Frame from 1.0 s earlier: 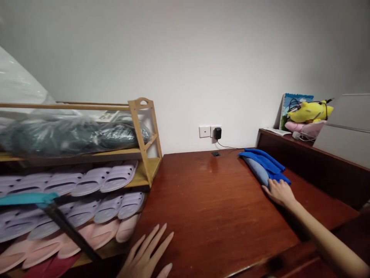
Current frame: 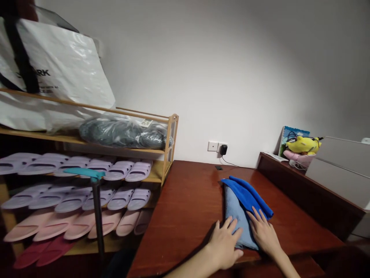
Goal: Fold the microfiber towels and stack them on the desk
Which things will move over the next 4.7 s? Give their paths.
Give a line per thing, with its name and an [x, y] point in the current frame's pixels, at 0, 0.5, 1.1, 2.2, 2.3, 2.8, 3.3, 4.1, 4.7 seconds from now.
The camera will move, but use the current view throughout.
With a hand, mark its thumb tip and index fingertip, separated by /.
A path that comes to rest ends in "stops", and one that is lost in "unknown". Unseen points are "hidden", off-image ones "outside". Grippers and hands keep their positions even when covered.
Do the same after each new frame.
gray-blue microfiber towel: [237, 215] [210, 226] [200, 233] [203, 230] [196, 231] [195, 233] [197, 227] [208, 226] [214, 226]
loose royal blue microfiber towel: [249, 195] [272, 190] [281, 199] stops
left hand: [247, 256]/[244, 229] outside/[196, 249] outside/[188, 251] [184, 248]/[182, 242] [166, 243]/[167, 227] [168, 260]/[176, 234] [168, 273]/[175, 242] [167, 271]/[174, 242] [159, 259]/[167, 238]
right hand: [251, 222]/[247, 212] [274, 206]/[271, 200] [225, 255]/[218, 235] [194, 204]/[192, 192] [180, 231]/[178, 215] [179, 261]/[175, 230] [201, 234]/[198, 218] [238, 249]/[232, 228] outside/[177, 253]

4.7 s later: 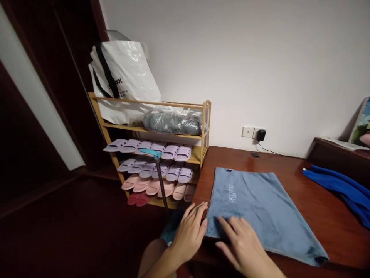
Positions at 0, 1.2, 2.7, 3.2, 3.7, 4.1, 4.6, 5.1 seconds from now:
gray-blue microfiber towel: [254, 207] [255, 205] [269, 214] [270, 212] [270, 212] [264, 211] [266, 206] [266, 206]
left hand: [206, 220]/[210, 207] [211, 205]/[216, 211] [206, 220]/[214, 202] [211, 212]/[216, 197] [211, 212]/[217, 196] [211, 212]/[216, 197] [210, 213]/[215, 197] [214, 191]/[214, 182]
right hand: [223, 244]/[220, 221] [214, 222]/[224, 235] [331, 229]/[334, 219] [366, 219]/outside unknown

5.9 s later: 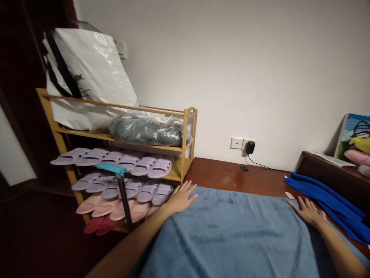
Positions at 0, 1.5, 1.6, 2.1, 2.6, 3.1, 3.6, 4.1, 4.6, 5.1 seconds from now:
left hand: [198, 195]/[196, 185] [185, 273]/[193, 237] outside/[205, 250] outside/[206, 265] outside/[209, 248] [201, 248]/[204, 224] [197, 206]/[198, 193] unknown

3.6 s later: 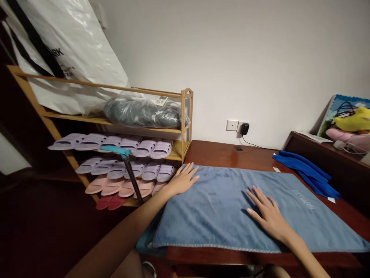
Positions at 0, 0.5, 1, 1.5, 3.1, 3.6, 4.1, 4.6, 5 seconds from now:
gray-blue microfiber towel: [244, 205] [244, 205] [244, 205] [244, 205] [244, 205] [244, 205] [251, 204] [249, 201] [247, 195]
right hand: [250, 214]/[248, 194] [247, 209]/[245, 192] [282, 186]/[284, 180] [282, 179]/[285, 174] [316, 210]/[315, 202] unknown

